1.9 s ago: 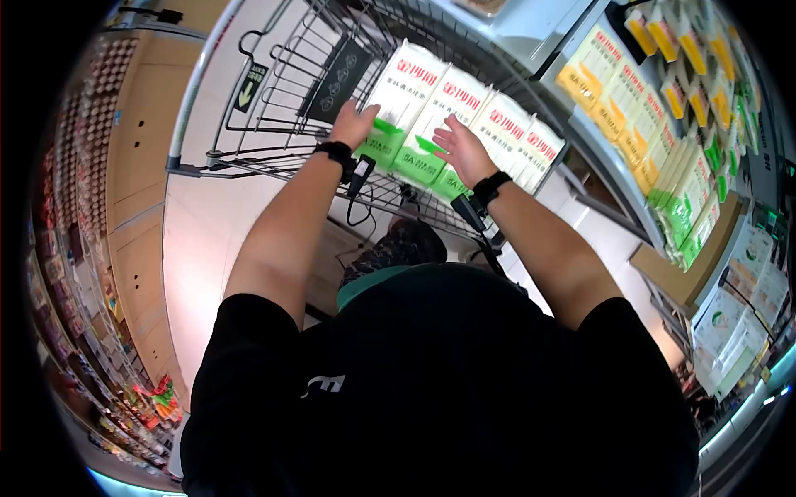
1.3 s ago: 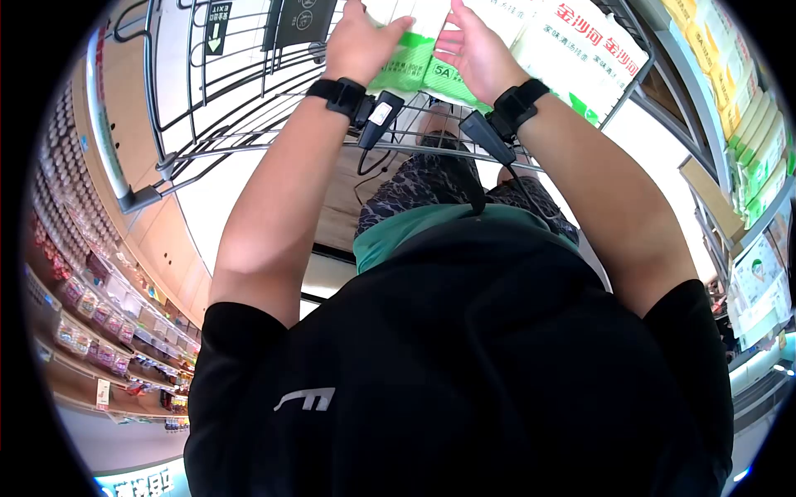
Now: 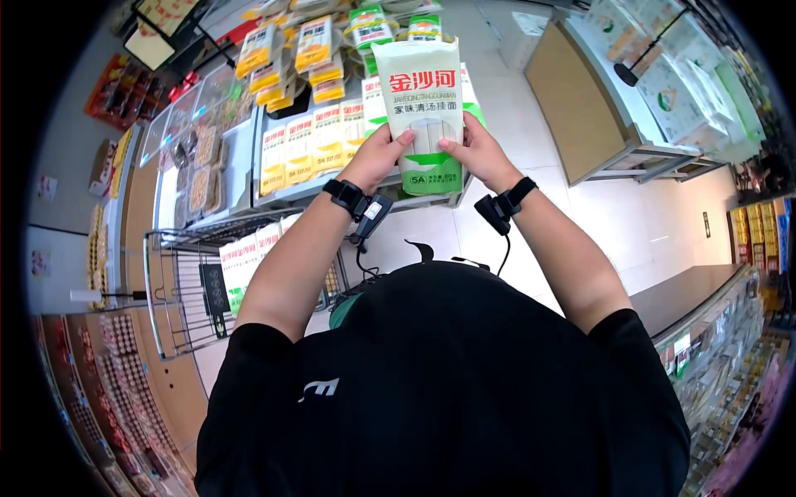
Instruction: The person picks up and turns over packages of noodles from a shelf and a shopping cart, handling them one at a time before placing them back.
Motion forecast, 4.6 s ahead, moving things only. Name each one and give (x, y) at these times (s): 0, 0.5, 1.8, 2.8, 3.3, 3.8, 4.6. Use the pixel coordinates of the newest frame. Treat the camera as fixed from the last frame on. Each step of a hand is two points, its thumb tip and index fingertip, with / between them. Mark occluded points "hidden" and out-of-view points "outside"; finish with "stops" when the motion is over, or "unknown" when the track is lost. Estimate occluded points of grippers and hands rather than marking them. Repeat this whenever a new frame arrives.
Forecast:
green and white noodle package: (423, 118) (458, 91) (421, 102) stops
green and white noodle package: (273, 259) (273, 259) (273, 259) (273, 259) (273, 259) (272, 258) (253, 253)
left hand: (413, 126)/(415, 125) (460, 100)/(446, 99) (411, 101)/(400, 112) (263, 247)/(281, 241) (218, 303)/(239, 296) (249, 247)/(267, 255) (244, 250)/(246, 238)
right hand: (440, 138)/(445, 109) (473, 78)/(450, 84) (428, 93)/(440, 97) (371, 153)/(350, 169) (271, 217)/(273, 233) (260, 231)/(275, 245) (251, 240)/(257, 226)

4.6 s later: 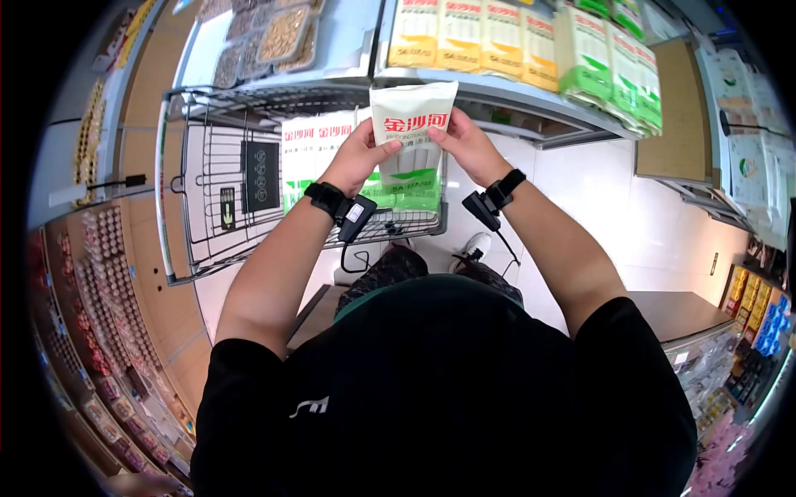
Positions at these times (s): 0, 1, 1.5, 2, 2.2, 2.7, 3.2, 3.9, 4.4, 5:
green and white noodle package: (412, 147) (701, 212) (688, 202) (658, 157) (633, 115) (592, 61) (589, 57) (586, 49) stops
left hand: (399, 138)/(397, 119) (716, 247)/(716, 213) (704, 244)/(700, 209) (669, 147)/(666, 127) (645, 92)/(639, 84) (587, 23)/(580, 25) (587, 28)/(577, 25) (534, 157)/(534, 160) (332, 204)/(340, 199) (279, 198)/(290, 205)
right hand: (429, 128)/(428, 109) (734, 210)/(729, 184) (731, 186)/(705, 157) (703, 165)/(694, 141) (662, 130)/(657, 115) (613, 54)/(610, 51) (622, 51)/(620, 50) (617, 169)/(608, 162) (502, 161)/(487, 154) (280, 122)/(295, 119)

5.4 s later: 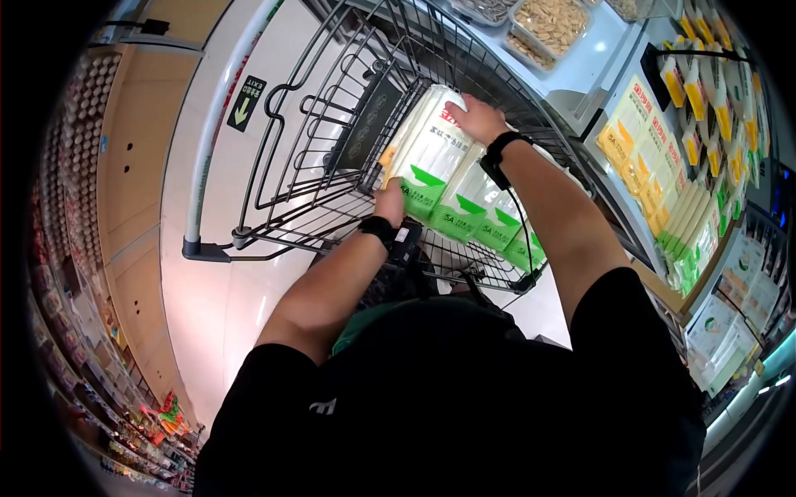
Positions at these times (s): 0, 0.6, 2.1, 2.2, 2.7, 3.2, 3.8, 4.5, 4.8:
green and white noodle package: (432, 154) (460, 181) (672, 361) (671, 349) (681, 294) (705, 270) (701, 257) stops
left hand: (404, 177)/(396, 178) (431, 199)/(425, 205) (667, 383)/(676, 361) (673, 370)/(678, 348) (686, 307)/(687, 290) (712, 274)/(711, 259) (708, 262)/(710, 249) (626, 280)/(609, 259) (436, 212)/(422, 204)
right hand: (447, 104)/(465, 97) (499, 136)/(503, 119) (655, 394)/(666, 373) (656, 382)/(667, 361) (676, 318)/(681, 299) (708, 283)/(704, 277) (703, 264)/(697, 262) (705, 285)/(695, 257) (628, 224)/(601, 193)

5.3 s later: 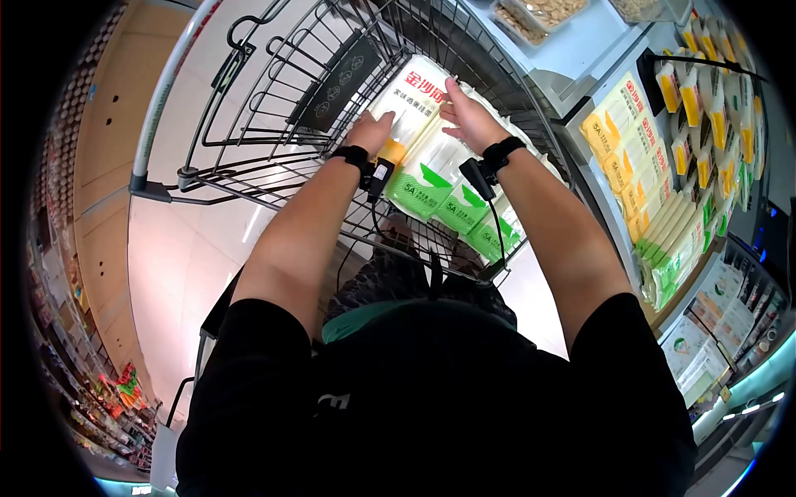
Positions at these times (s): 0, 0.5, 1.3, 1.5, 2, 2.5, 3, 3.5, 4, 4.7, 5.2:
yellow and white noodle package: (408, 114) (408, 119) (649, 321) (666, 343) (654, 297) (654, 208) stops
left hand: (391, 114)/(372, 118) (397, 135)/(386, 125) (662, 352)/(663, 328) (678, 372)/(680, 348) (658, 311)/(657, 298) (662, 214)/(655, 204) (660, 206)/(649, 197) (657, 247)/(647, 228) (604, 338)/(591, 325) (391, 160)/(369, 145) (399, 111)/(372, 110)
right hand: (452, 78)/(441, 97) (470, 111)/(457, 118) (648, 353)/(662, 332) (661, 369)/(674, 355) (667, 334)/(673, 318) (676, 243)/(676, 229) (685, 241)/(686, 230) (680, 305)/(681, 291) (652, 345)/(649, 327) (558, 200)/(536, 176) (514, 154)/(503, 151)

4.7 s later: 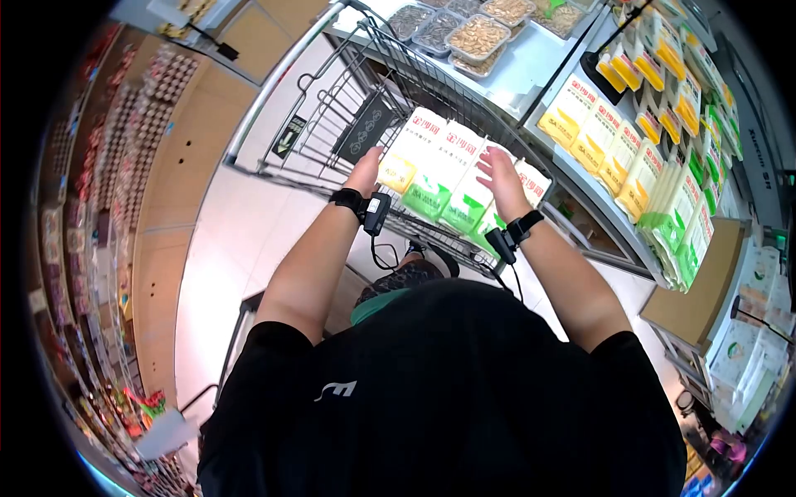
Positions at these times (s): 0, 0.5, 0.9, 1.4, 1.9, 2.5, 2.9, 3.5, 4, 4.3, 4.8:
yellow and white noodle package: (409, 149) (414, 146) (416, 145) (419, 136) (643, 263) (710, 304) (687, 248) (616, 197) (630, 173) (628, 155) (625, 155)
left hand: (384, 140)/(378, 147) (409, 146)/(392, 152) (408, 155)/(394, 149) (408, 152)/(408, 148) (620, 270)/(618, 239) (687, 332)/(706, 274) (673, 275)/(682, 231) (611, 181)/(596, 171) (624, 169)/(619, 163) (620, 148)/(610, 145) (621, 152)/(611, 139)
right hand: (495, 146)/(486, 145) (475, 142)/(475, 149) (469, 143)/(470, 149) (480, 166)/(479, 165) (637, 275)/(637, 248) (688, 320)/(699, 303) (676, 288)/(688, 254) (614, 214)/(622, 189) (639, 186)/(642, 176) (630, 170)/(639, 166) (639, 188)/(644, 180)

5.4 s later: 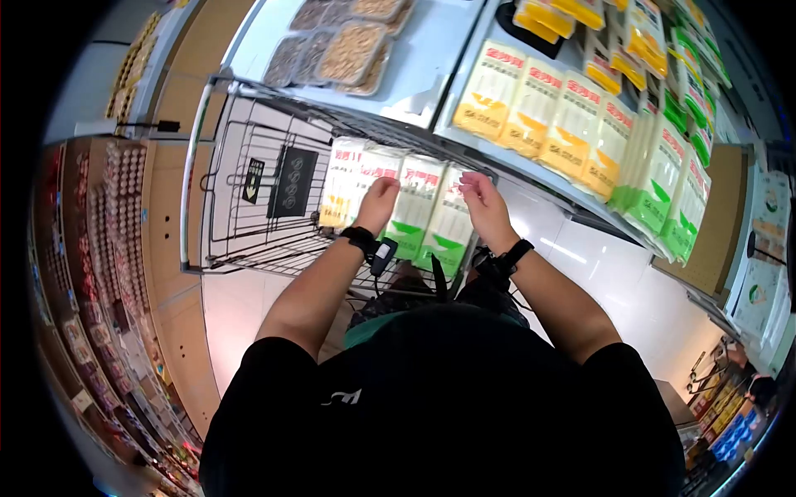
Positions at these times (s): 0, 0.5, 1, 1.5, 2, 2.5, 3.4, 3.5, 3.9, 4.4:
yellow and white noodle package: (341, 183) (345, 184) (344, 184) (349, 173) (512, 242) (601, 331) (525, 256) (527, 221) (533, 181) (598, 143)
left hand: (396, 182)/(396, 182) (342, 195)/(340, 193) (334, 199)/(326, 193) (322, 220)/(326, 187) (469, 282)/(487, 238) (577, 369)/(592, 331) (484, 279)/(503, 247) (492, 257)/(505, 221) (528, 179)/(521, 157) (598, 138)/(593, 125)
right hand: (463, 185)/(462, 174) (402, 220)/(406, 212) (410, 226)/(414, 219) (343, 215)/(360, 176) (492, 300)/(521, 254) (588, 383)/(609, 344) (525, 287)/(555, 256) (523, 276)/(554, 240) (547, 203)/(558, 177) (616, 196)/(628, 176)

